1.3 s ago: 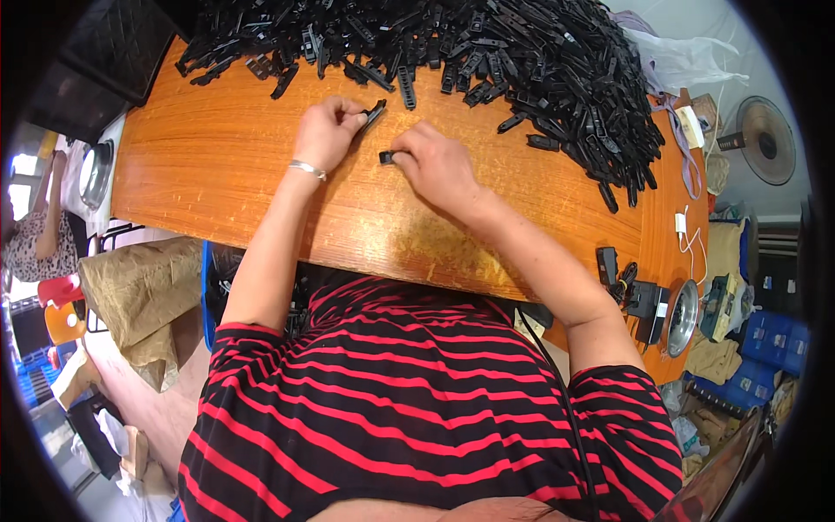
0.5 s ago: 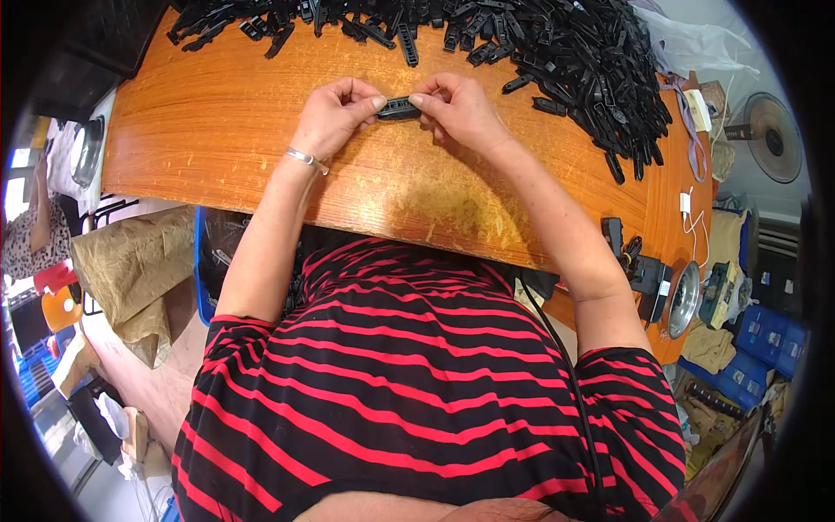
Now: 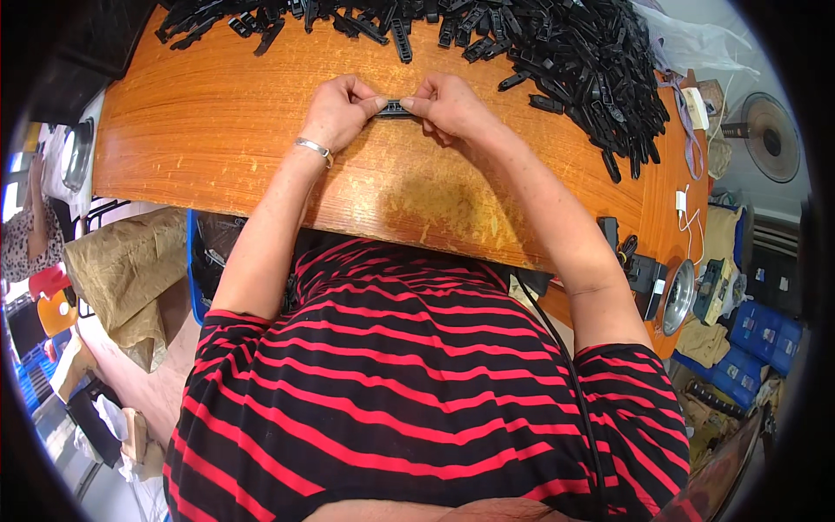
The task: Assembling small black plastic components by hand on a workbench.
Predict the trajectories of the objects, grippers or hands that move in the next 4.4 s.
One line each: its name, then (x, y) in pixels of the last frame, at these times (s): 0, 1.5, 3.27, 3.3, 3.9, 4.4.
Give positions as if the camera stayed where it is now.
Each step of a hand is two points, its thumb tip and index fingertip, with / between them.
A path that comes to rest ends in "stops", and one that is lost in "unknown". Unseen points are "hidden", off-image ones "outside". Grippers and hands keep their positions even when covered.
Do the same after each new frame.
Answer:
black plastic lever piece: hidden (365, 39) (384, 102) (385, 105) (388, 101) (246, 183)
black plastic base piece: hidden (442, 72) (383, 110) (384, 113) (389, 108) (248, 189)
left hand: (383, 99)/(371, 100) (358, 41)/(364, 24) (375, 103)/(359, 108) (375, 103)/(359, 108) (372, 103)/(355, 102) (239, 197)/(239, 203)
right hand: (403, 100)/(421, 105) (448, 77)/(452, 65) (391, 87)/(401, 93) (391, 88)/(404, 94) (395, 92)/(408, 95) (485, 99)/(490, 98)

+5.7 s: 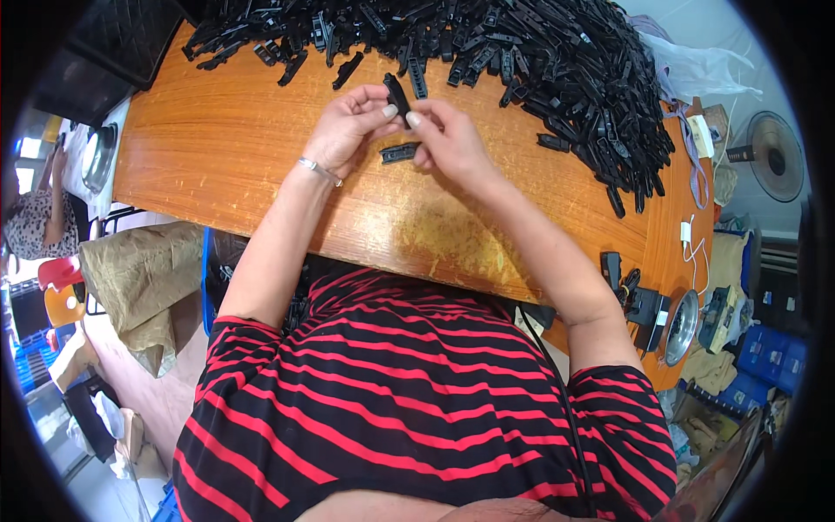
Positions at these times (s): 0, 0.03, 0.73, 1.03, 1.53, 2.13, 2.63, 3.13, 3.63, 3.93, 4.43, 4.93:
black plastic lever piece: (398, 99) (401, 99) (401, 140) (401, 141) (400, 145) (398, 141) (399, 139) (311, 215) hidden hidden hidden hidden
black plastic base piece: (401, 153) (401, 153) (401, 152) (401, 151) (400, 153) (398, 148) (400, 147) (311, 224) hidden hidden hidden hidden
black plastic base piece: hidden hidden hidden hidden hidden hidden hidden hidden (503, 98) (493, 103) (438, 123) (439, 125)
left hand: (390, 106)/(391, 95) (393, 107)/(393, 96) (391, 138)/(388, 133) (390, 140)/(386, 136) (388, 141)/(382, 142) (393, 137)/(371, 140) (383, 143)/(366, 143) (300, 218)/(302, 224) (249, 187)/(247, 188) (342, 95)/(337, 75) (354, 86)/(352, 73) (340, 92)/(330, 70)
right hand: (412, 114)/(411, 114) (413, 112)/(410, 113) (413, 133)/(420, 134) (411, 136)/(426, 139) (407, 141)/(425, 149) (407, 135)/(427, 146) (408, 138)/(422, 142) (442, 180)/(449, 180) (507, 101)/(503, 87) (495, 110)/(498, 99) (436, 131)/(446, 120) (439, 132)/(448, 121)

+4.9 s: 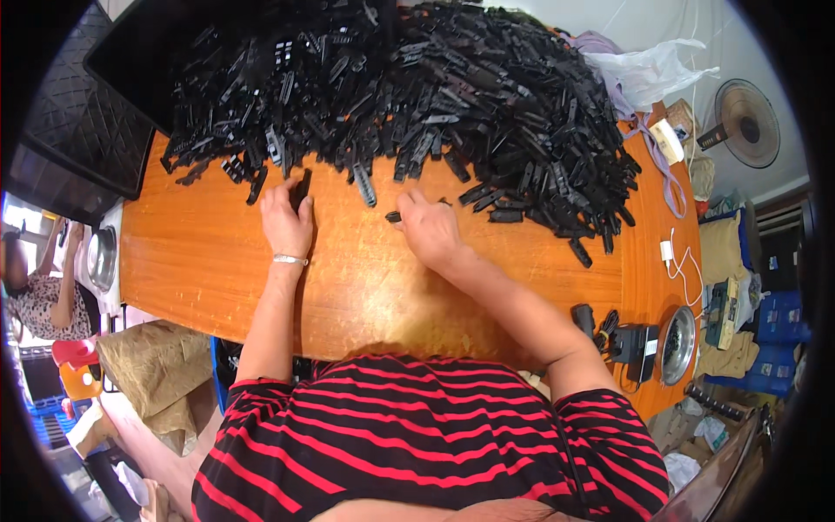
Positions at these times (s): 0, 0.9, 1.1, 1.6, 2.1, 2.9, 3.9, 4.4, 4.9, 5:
black plastic lever piece: (301, 189) (352, 236) (355, 242) (353, 242) (351, 238) (350, 258) hidden hidden hidden hidden
black plastic base piece: (398, 217) (355, 246) (357, 247) (355, 247) (353, 244) (353, 262) hidden hidden hidden hidden
black plastic lever piece: (364, 185) (364, 185) (364, 185) (364, 185) (364, 185) (364, 185) (360, 176) (360, 206) (377, 238) (383, 242)
black plastic base piece: (441, 204) (437, 221) (437, 221) (437, 221) (437, 221) (437, 221) (396, 238) (385, 249) stops
left hand: (305, 197)/(292, 178) (341, 235)/(338, 221) (344, 235)/(338, 231) (346, 234)/(337, 236) (344, 232)/(328, 229) (349, 268)/(345, 253) (369, 187)/(349, 170) (361, 211)/(351, 177) (370, 232)/(367, 218) (372, 232)/(368, 227)
right hand: (400, 222)/(406, 211) (364, 228)/(369, 223) (364, 234)/(370, 235) (362, 234)/(374, 236) (358, 235)/(373, 240) (363, 266)/(367, 244) (401, 244)/(408, 235) (392, 220)/(399, 203) (401, 221)/(403, 227) (403, 224)/(406, 229)

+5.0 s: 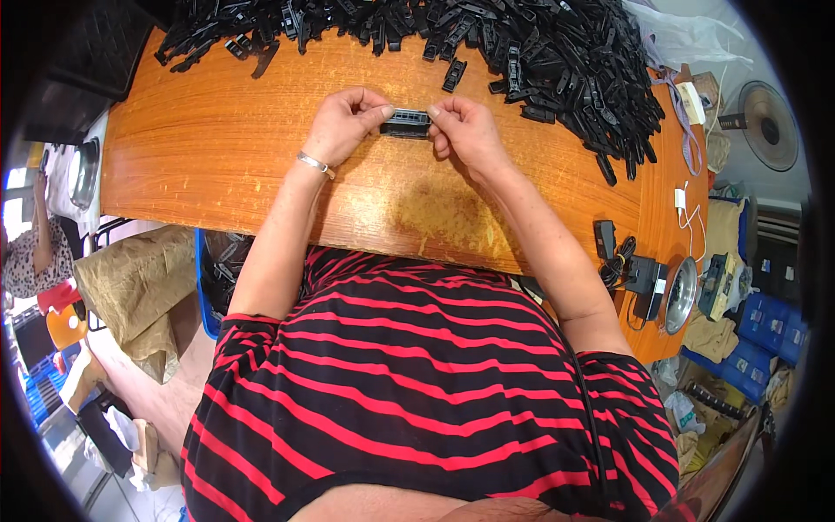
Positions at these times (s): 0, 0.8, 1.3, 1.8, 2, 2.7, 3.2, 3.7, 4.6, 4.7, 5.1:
black plastic lever piece: (408, 117) (406, 123) (412, 115) (383, 135) (338, 143) hidden hidden hidden hidden hidden hidden
black plastic base piece: (406, 130) (404, 130) (414, 119) (386, 141) (342, 149) hidden hidden hidden hidden hidden hidden
black plastic base piece: (453, 76) (453, 76) (453, 76) (453, 76) (453, 76) (438, 89) (391, 132) stops
black plastic lever piece: hidden hidden hidden hidden hidden hidden (379, 59) (386, 65) (396, 86) (396, 96) (393, 124)
left hand: (392, 112)/(388, 108) (393, 114)/(374, 114) (406, 103)/(385, 97) (393, 137)/(389, 132) (334, 153)/(329, 142) (302, 95)/(293, 86) (373, 58)/(366, 52) (386, 58)/(363, 45) (397, 73)/(383, 56) (391, 81)/(383, 71) (384, 109)/(375, 112)
right hand: (428, 107)/(430, 114) (415, 123)/(436, 125) (423, 110)/(440, 114) (416, 128)/(423, 127) (414, 133)/(424, 130) (443, 94)/(447, 84) (400, 138)/(405, 132) (401, 133)/(406, 127) (410, 90)/(409, 88) (409, 94)/(408, 96) (400, 120)/(415, 129)

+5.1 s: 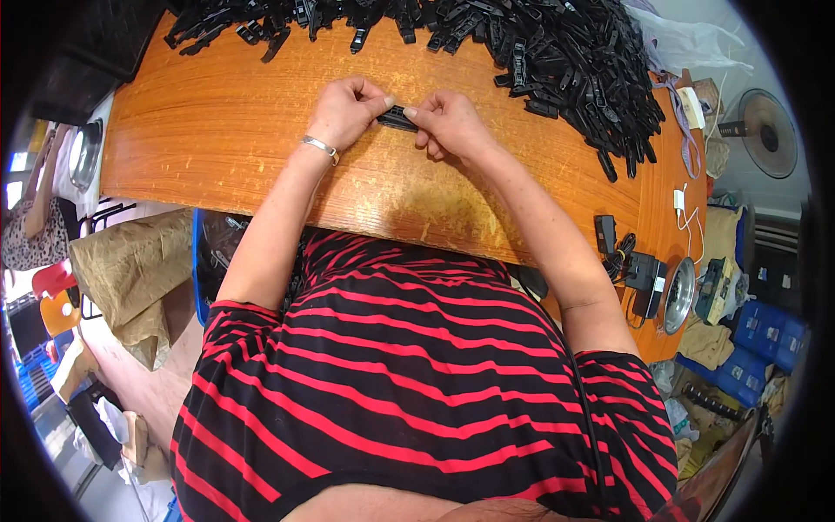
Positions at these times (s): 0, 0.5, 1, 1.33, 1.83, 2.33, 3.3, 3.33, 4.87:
black plastic base piece: (397, 121) (397, 127) (387, 140) hidden hidden hidden hidden hidden hidden
black plastic lever piece: (399, 114) (397, 120) (387, 134) hidden hidden hidden hidden hidden hidden
black plastic lever piece: (360, 35) (360, 35) (360, 35) (360, 35) (360, 35) (355, 37) (357, 63) (358, 64) (383, 123)
black plastic base piece: hidden hidden hidden hidden (456, 90) (386, 79) stops
black plastic base piece: hidden hidden hidden hidden hidden (470, 106) (451, 89) stops
left hand: (390, 98)/(381, 101) (390, 108)/(376, 110) (363, 128)/(348, 130) (193, 223)/(188, 230) (326, 76)/(317, 68) (357, 46)/(352, 30) (349, 70)/(352, 62) (351, 73)/(355, 65) (375, 117)/(358, 119)
right hand: (406, 109)/(421, 119) (404, 117)/(423, 127) (406, 123)/(424, 131) (521, 91)/(531, 83) (472, 88)/(476, 77) (473, 100)/(476, 92) (393, 104)/(395, 97) (395, 98)/(396, 90) (391, 122)/(412, 127)

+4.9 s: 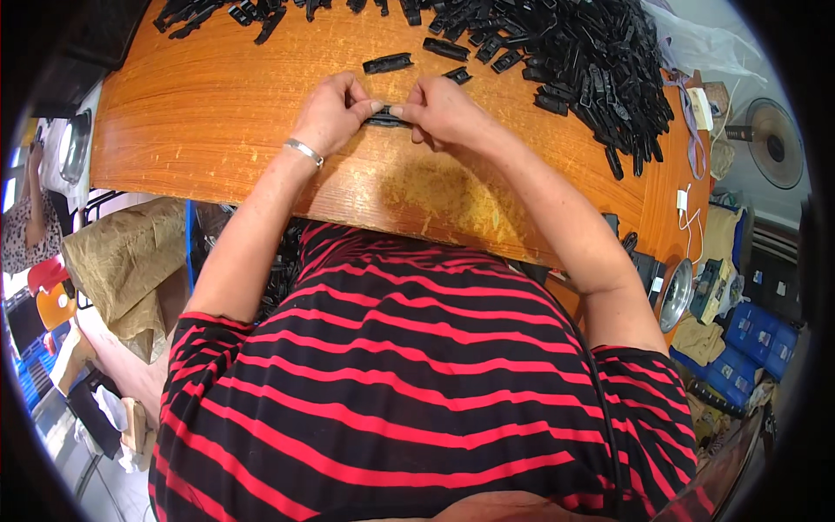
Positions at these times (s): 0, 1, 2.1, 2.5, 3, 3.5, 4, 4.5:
black plastic base piece: (386, 63) (393, 67) (362, 98) (361, 100) (362, 102) (357, 103) hidden hidden
black plastic lever piece: hidden hidden (342, 94) (362, 88) (362, 94) (357, 94) hidden hidden
black plastic base piece: (455, 77) (455, 77) (455, 77) (455, 77) (455, 77) (455, 77) (447, 83) (409, 73)
left hand: (376, 102)/(357, 104) (199, 215)/(192, 216) (334, 76)/(338, 78) (345, 81)/(341, 84) (349, 90)/(336, 96) (344, 89)/(329, 94) (195, 225)/(193, 231) (332, 0)/outside
right hand: (393, 108)/(415, 115) (400, 65)/(408, 52) (364, 73)/(366, 64) (379, 76)/(388, 84) (375, 85)/(390, 87) (361, 95)/(382, 94) (453, 83)/(458, 73) (414, 82)/(427, 73)

